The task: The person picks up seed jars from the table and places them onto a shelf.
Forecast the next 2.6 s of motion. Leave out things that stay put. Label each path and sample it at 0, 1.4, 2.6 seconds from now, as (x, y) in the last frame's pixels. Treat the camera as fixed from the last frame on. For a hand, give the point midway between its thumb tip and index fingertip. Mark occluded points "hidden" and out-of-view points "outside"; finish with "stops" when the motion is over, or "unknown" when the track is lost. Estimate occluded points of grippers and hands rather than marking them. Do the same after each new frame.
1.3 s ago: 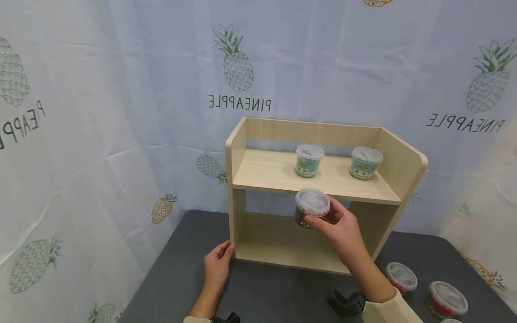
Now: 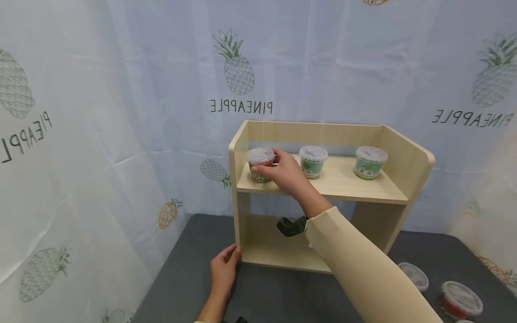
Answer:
right hand: (257, 159) (260, 154) (368, 263)

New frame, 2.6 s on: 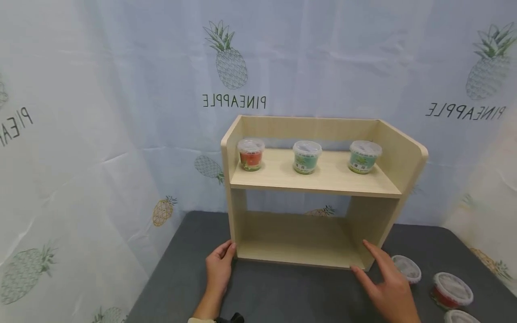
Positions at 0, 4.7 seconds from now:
red-labeled seed jar with clear lid: (460, 319) (435, 312)
right hand: (362, 257) (437, 299)

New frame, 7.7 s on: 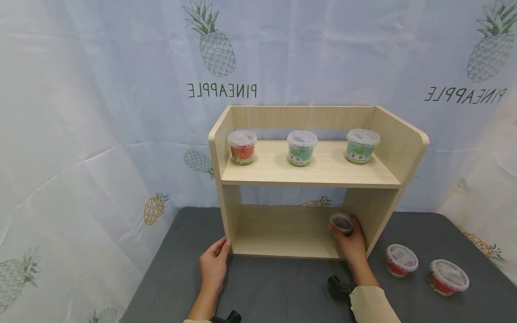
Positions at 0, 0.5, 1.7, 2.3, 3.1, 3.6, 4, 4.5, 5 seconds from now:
right hand: (343, 222) (344, 222) (349, 233) (372, 231) (414, 231) (400, 242) (399, 244) (393, 243) (391, 244)

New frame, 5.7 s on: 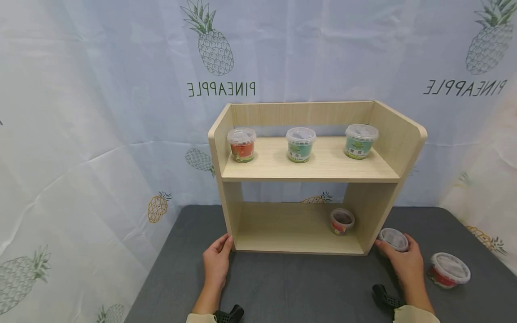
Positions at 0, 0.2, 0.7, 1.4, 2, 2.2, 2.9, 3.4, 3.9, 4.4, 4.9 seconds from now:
red-labeled seed jar with clear lid: (393, 243) (393, 243) (402, 237) (416, 222) (420, 213) (404, 215) (334, 221) (305, 231) (295, 229) (292, 221) (290, 219)
right hand: (398, 239) (397, 239) (409, 233) (417, 218) (421, 211) (405, 212) (335, 220) (305, 230) (294, 227) (291, 219) (290, 219)

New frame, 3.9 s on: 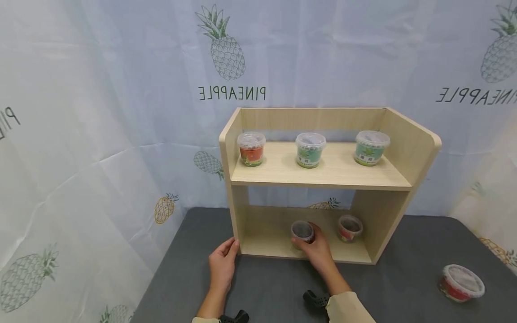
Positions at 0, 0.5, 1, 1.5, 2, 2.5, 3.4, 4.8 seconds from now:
red-labeled seed jar with clear lid: (302, 234) (299, 227) stops
red-labeled seed jar with clear lid: (460, 284) (460, 284) (460, 284) (460, 284) (460, 284) (460, 284) hidden (450, 271)
right hand: (301, 233) (298, 225) (297, 224) (299, 224) (304, 229) (313, 242) (426, 225) (461, 264)

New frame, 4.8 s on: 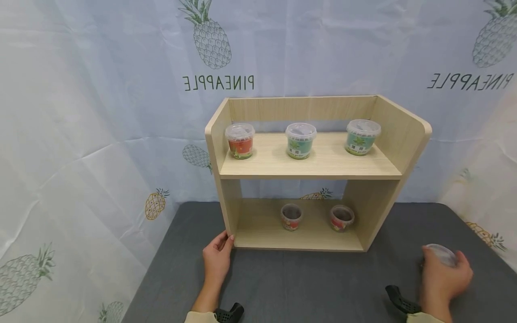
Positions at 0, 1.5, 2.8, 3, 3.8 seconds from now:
red-labeled seed jar with clear lid: (439, 258) (408, 247) (414, 226) (415, 221) (277, 223)
right hand: (450, 250) (414, 243) unknown

